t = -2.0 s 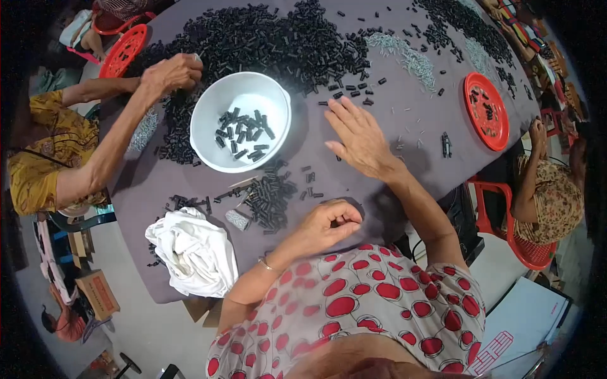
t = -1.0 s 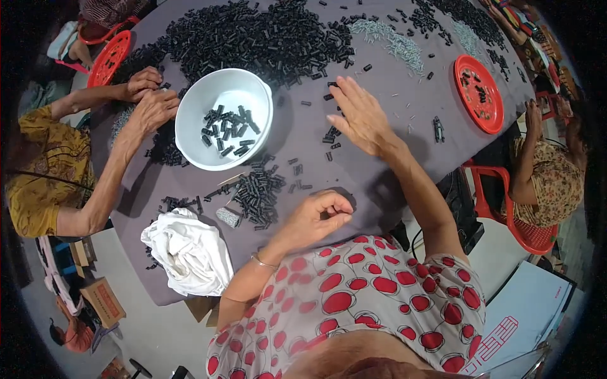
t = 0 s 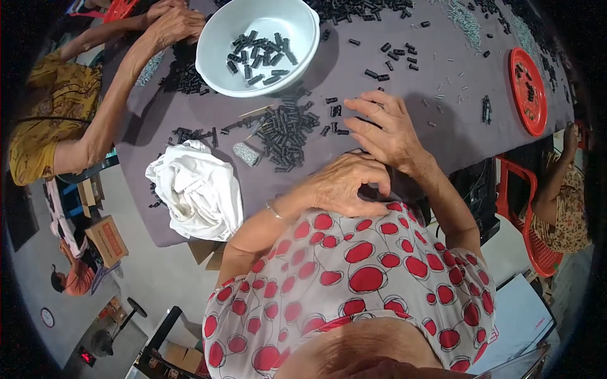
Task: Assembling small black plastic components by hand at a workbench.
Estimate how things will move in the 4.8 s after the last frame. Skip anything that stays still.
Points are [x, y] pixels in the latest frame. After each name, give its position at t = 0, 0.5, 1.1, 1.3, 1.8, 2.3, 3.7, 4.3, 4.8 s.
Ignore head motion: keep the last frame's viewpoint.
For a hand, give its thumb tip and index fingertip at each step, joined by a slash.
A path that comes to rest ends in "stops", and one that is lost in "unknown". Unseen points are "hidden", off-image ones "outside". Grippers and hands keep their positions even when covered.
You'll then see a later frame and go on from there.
small black plastic housing: hidden hidden hidden [376, 96] [371, 90] [377, 119] [363, 132] [371, 137] [379, 141]
bunch of black plastic housings: [338, 114] [364, 102] stops
tiny metal spring: hidden hidden hidden hidden hidden hidden [423, 103] [383, 137] [385, 142]
left hand: [377, 212]/[380, 194] [375, 196]/[379, 178] [378, 182]/[377, 171] [377, 172]/[377, 164] [374, 165]/[378, 158] [367, 144]/[368, 133] [360, 138]/[362, 132] [363, 140]/[368, 130] [365, 143]/[375, 136]
right hand: [362, 135]/[357, 123] [440, 127]/[444, 118] [412, 121]/[415, 118] [403, 106]/[405, 99] [379, 94]/[374, 86] [387, 125]/[389, 117] [428, 107]/[430, 105] [389, 140]/[393, 136] [390, 148]/[390, 137]

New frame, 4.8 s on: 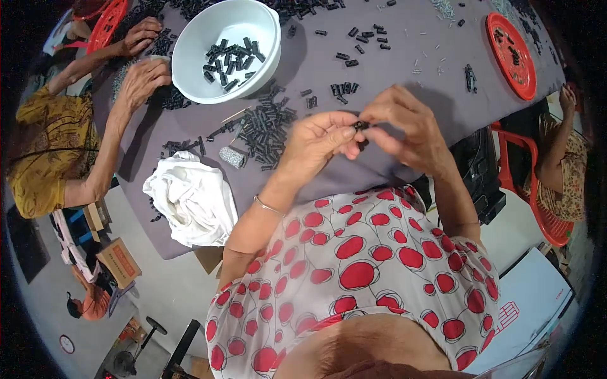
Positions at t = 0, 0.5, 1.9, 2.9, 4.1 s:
small black plastic housing: [360, 125] [364, 143] [350, 113] [344, 110] [343, 115]
left hand: [347, 130]/[358, 122] [354, 143]/[364, 141] [341, 121]/[348, 113] [336, 117]/[342, 111] [330, 115]/[345, 114]
right hand: [373, 131]/[370, 120] [376, 131]/[373, 113] [367, 113]/[366, 104] [358, 110]/[357, 102] [348, 123]/[348, 102]

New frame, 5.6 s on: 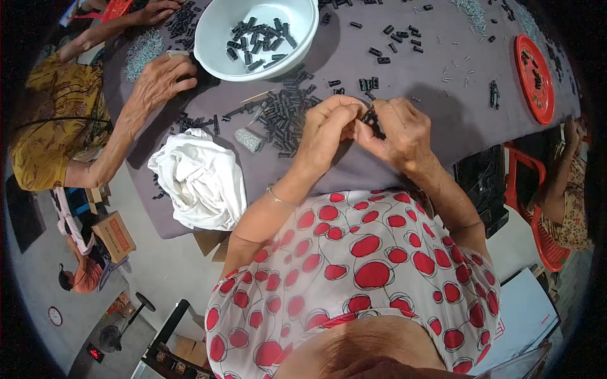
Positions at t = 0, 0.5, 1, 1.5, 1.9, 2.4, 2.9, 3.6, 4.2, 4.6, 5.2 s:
small black plastic housing: [383, 61] [383, 61] [383, 61] [383, 61] [383, 61] [383, 61] [383, 61] [383, 61] [387, 61] [377, 108] [378, 137]
left hand: [350, 107]/[364, 112] [350, 107]/[362, 112] [351, 110]/[363, 114] [356, 111]/[366, 113] [353, 111]/[364, 113] [366, 117]/[370, 123] [369, 117]/[375, 124] [376, 128]/[379, 130] [376, 134]/[376, 131] [362, 106]/[370, 108] [372, 133]/[375, 136]
right hand: [367, 121]/[377, 117] [369, 124]/[376, 119] [368, 124]/[379, 125] [369, 121]/[380, 122] [369, 122]/[378, 120] [370, 127]/[374, 113] [391, 117]/[384, 107] [375, 29]/[369, 13] [391, 71]/[392, 61] [389, 117]/[389, 104] [388, 144]/[387, 134]

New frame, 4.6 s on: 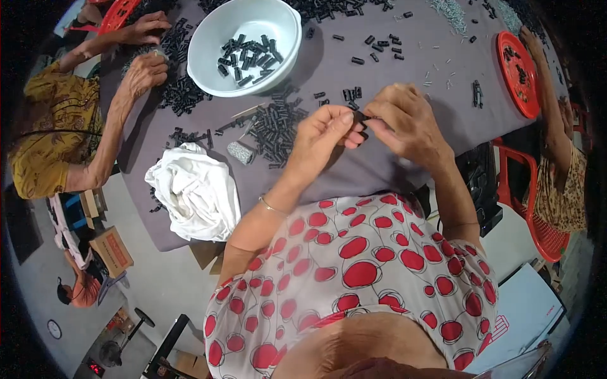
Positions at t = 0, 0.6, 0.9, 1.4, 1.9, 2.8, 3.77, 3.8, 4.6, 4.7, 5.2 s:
small black plastic housing: [360, 117] [363, 144] [361, 136] [354, 123] [363, 125] [378, 152] [359, 122] [358, 120] stops
tiny metal spring: hidden hidden [398, 107] [396, 106] [373, 124] hidden hidden hidden hidden hidden hidden
left hand: [346, 116]/[355, 117] [357, 141]/[361, 144] [356, 139]/[362, 139] [344, 123]/[352, 123] [353, 129]/[359, 124] [368, 151]/[377, 148] [354, 128]/[365, 127] [351, 124]/[361, 122] [347, 119]/[354, 114] stops
right hand: [373, 125]/[372, 112] [373, 151]/[371, 141] [406, 115]/[410, 108] [401, 111]/[404, 106] [381, 128]/[381, 122] [381, 114]/[382, 106] [372, 102]/[370, 96] [374, 101]/[372, 96] [369, 117]/[371, 108] stops

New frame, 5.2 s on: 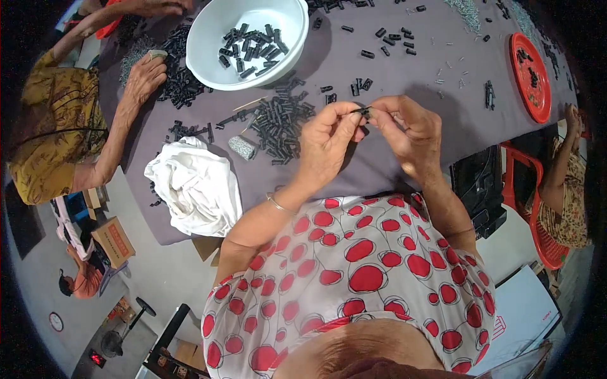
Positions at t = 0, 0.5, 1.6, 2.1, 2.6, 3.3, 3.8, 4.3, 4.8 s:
small black plastic housing: [364, 111] [359, 109] [367, 119] [365, 118] [363, 122] [368, 130] stops
left hand: [354, 116]/[361, 113] [353, 115]/[360, 111] [356, 120]/[366, 117] [354, 120]/[362, 118] [357, 123]/[363, 124] stops
right hand: [377, 115]/[378, 108] [371, 116]/[372, 107] [366, 127]/[370, 108] [360, 132]/[365, 106] [362, 135]/[367, 121] [365, 135]/[373, 123] [364, 134]/[376, 130] stops

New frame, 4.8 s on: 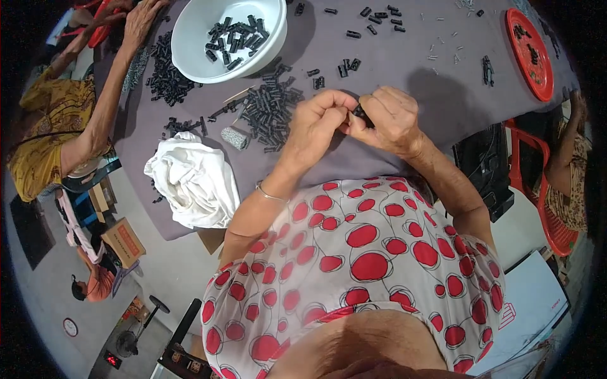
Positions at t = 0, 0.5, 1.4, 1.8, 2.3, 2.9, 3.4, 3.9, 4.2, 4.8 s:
small black plastic housing: [353, 34] [353, 34] [353, 34] [353, 34] [353, 34] [364, 54] [352, 94] [343, 97] [353, 97] [355, 94]
tiny metal spring: hidden hidden hidden hidden hidden hidden hidden hidden [433, 63] [373, 87]
left hand: [341, 108]/[353, 108] [344, 106]/[352, 105] [359, 110]/[365, 110] [374, 132]/[370, 124] [377, 142]/[373, 124] [362, 115]/[360, 104] [345, 96]/[348, 89] [332, 93]/[343, 92] [344, 100]/[350, 96] [348, 99]/[354, 87]
right hand: [354, 112]/[369, 110] [358, 110]/[365, 104] [372, 113]/[370, 110] [327, 30]/[324, 23] [377, 28]/[374, 21] [373, 61]/[369, 49] [362, 103]/[360, 87] [423, 67]/[425, 64] [437, 75]/[438, 69] [386, 89]/[386, 80]

